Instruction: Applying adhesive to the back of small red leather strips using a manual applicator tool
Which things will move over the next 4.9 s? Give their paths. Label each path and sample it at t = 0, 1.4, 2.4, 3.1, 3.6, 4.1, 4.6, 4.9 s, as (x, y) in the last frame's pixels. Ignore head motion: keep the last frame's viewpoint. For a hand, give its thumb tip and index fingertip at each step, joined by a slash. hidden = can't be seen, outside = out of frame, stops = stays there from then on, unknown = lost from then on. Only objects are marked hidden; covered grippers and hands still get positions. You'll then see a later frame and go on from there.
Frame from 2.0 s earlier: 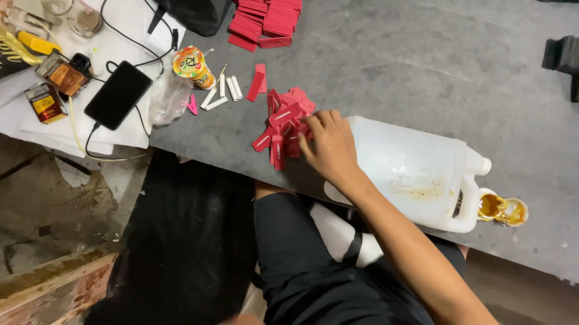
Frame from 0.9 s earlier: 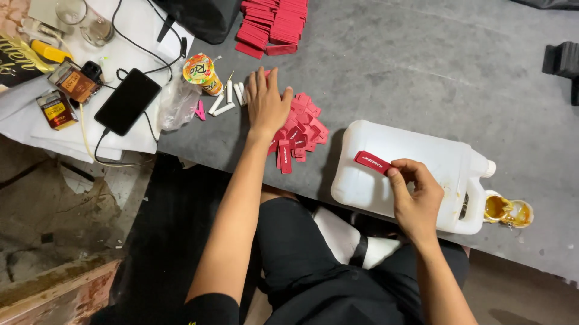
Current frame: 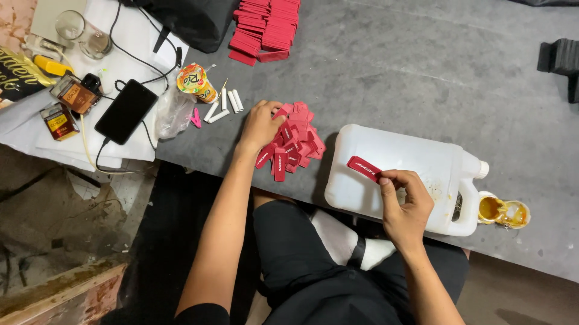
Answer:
red leather strip: (365, 169) (416, 171) (409, 177) stops
red leather strip: (280, 114) (372, 173) (398, 149) stops
red leather strip with white lettering: hidden hidden hidden (292, 157) (391, 170) (389, 167) stops
left hand: (284, 117)/(282, 106) (373, 164)/(371, 149) (391, 145)/(393, 125) (286, 151)/(282, 149) (380, 170)/(384, 159) (381, 165)/(379, 154) (375, 167)/(383, 151) (376, 166)/(379, 148)
right hand: (384, 176)/(383, 174) (428, 188)/(426, 180) (427, 189)/(424, 178) (431, 187)/(429, 172) (423, 183)/(430, 171) (415, 180)/(421, 175) (418, 172)/(420, 178) (418, 175)/(423, 174)

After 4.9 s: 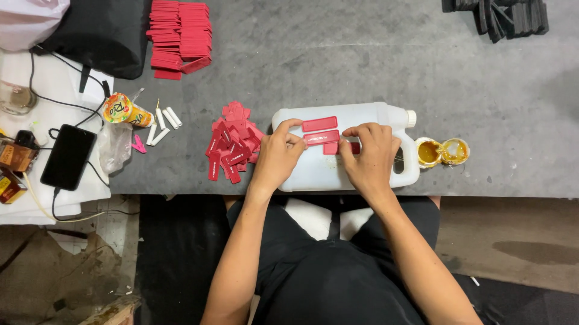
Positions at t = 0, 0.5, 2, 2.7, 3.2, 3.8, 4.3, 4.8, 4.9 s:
red leather strip: (341, 148) (341, 148) (333, 140) (325, 148) stops
red leather strip with white lettering: (321, 137) (239, 133) (233, 135) stops
white applicator stick: (175, 116) (175, 116) (175, 116) (175, 116) (175, 116) (176, 115) (193, 137) (160, 127) (161, 129)
white stick: (159, 136) (159, 136) (159, 136) (159, 136) (159, 136) (159, 136) (165, 153) (144, 157) (138, 152)
white stick: (170, 119) (170, 119) (170, 119) (170, 119) (170, 119) (181, 129) (189, 137) (159, 129) (159, 131)
white stick: (160, 118) (160, 118) (160, 118) (160, 118) (160, 118) (175, 124) (188, 129) (155, 121) (155, 122)
left hand: (304, 143)/(304, 125) (221, 146)/(218, 134) (315, 130)/(317, 127) (316, 156)/(313, 143) (169, 150)/(166, 145) (180, 121)/(169, 116) (195, 145)/(185, 138) (160, 133)/(155, 132) (162, 134)/(157, 131)
right hand: (344, 141)/(347, 138) (346, 151)/(347, 141) (347, 141)/(342, 137) (342, 149)/(334, 149) (289, 167)/(288, 165) (213, 196)/(210, 193) (226, 202)/(224, 199) (231, 210)/(226, 207) (229, 206)/(227, 201)

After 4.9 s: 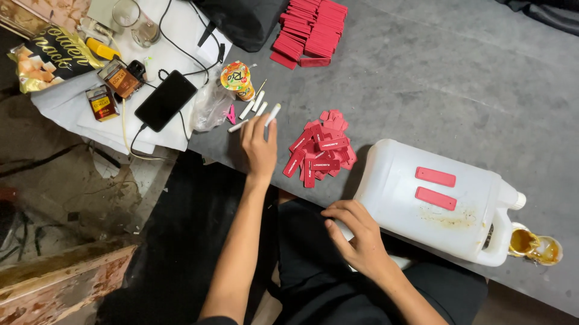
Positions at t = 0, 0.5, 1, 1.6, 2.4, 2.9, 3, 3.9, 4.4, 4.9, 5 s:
white applicator stick: (272, 114) (360, 174) (357, 188) (413, 155) (434, 177) (431, 177) (431, 179) (433, 181) (473, 194) (508, 234) (515, 250)
orange Rio drink cup: (237, 79) (237, 79) (241, 78) (241, 81) (160, 62) (117, 51) (114, 50) (114, 44) (161, 34) hidden hidden
left hand: (271, 119)/(269, 115) (313, 155)/(307, 139) (252, 78)/(234, 60) (248, 83)/(232, 64) unknown
right hand: (327, 221)/(324, 214) (353, 176)/(345, 172) (350, 190)/(349, 185) (410, 160)/(412, 156) (433, 184)/(437, 175) (431, 185)/(434, 174) (433, 186)/(434, 176) (434, 186)/(435, 178) (472, 197)/(469, 185) (506, 245)/(506, 233) (516, 260)/(513, 248)

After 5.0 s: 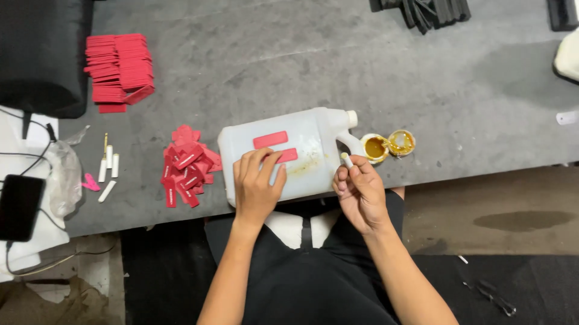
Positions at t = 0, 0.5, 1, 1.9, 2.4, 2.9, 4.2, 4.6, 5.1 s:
red leather strip: (283, 156) (285, 161) (286, 160) (292, 163) (294, 163) (292, 161) stops
white applicator stick: (347, 162) (406, 159) (384, 146) (484, 161) (446, 158) (306, 163) (290, 163) (280, 164) (286, 158)
left hand: (282, 164)/(281, 155) (278, 161)/(279, 153) (277, 164)/(280, 159) (285, 169)/(284, 162) (283, 173)/(283, 165) (279, 172)/(274, 166) (242, 171)/(257, 163) stops
right hand: (353, 168)/(350, 160) (406, 161)/(407, 154) (375, 145)/(381, 144) (488, 166)/(488, 160) (452, 161)/(452, 156) (306, 163)/(306, 157) (288, 164)/(286, 160) (282, 169)/(279, 164) (285, 161)/(283, 158)

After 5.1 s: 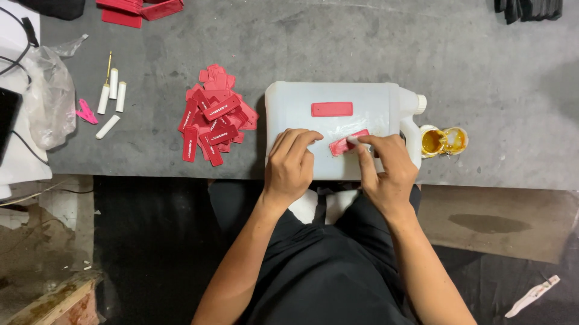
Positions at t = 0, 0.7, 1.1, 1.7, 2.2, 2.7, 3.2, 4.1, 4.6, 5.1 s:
white applicator stick: (357, 141) (354, 152) (351, 147) (367, 139) (379, 135) (380, 135) (382, 142) (365, 150) (379, 146) (377, 143)
right hand: (355, 144)/(353, 140) (353, 149)/(351, 145) (351, 150)/(349, 144) (368, 137)/(367, 133) (378, 134)/(377, 131) (378, 133)/(377, 129) (382, 141)/(381, 138) (370, 149)/(368, 145) (379, 142)/(379, 139) (372, 141)/(371, 136)

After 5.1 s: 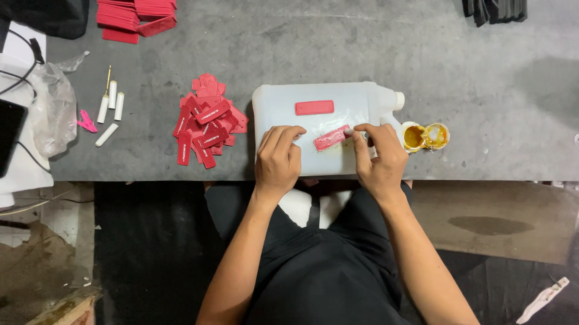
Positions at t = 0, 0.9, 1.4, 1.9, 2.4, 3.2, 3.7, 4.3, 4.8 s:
red leather strip: (333, 137) (333, 137) (333, 137) (336, 139) (299, 72) outside stops
white applicator stick: (355, 134) (365, 134) (381, 125) (382, 127) (367, 102) (357, 104) (363, 106) (364, 107) hidden
left hand: (286, 141)/(303, 132) (287, 140)/(303, 130) (321, 152)/(318, 139) (330, 151)/(323, 143) (293, 89)/(282, 81) outside outside (246, 6)/(239, 2) (247, 0)/outside
right hand: (349, 132)/(349, 128) (363, 133)/(362, 129) (389, 125)/(384, 121) (391, 125)/(386, 120) (376, 101)/(373, 96) (363, 106)/(359, 103) (370, 108)/(365, 104) (372, 108)/(368, 104) unknown

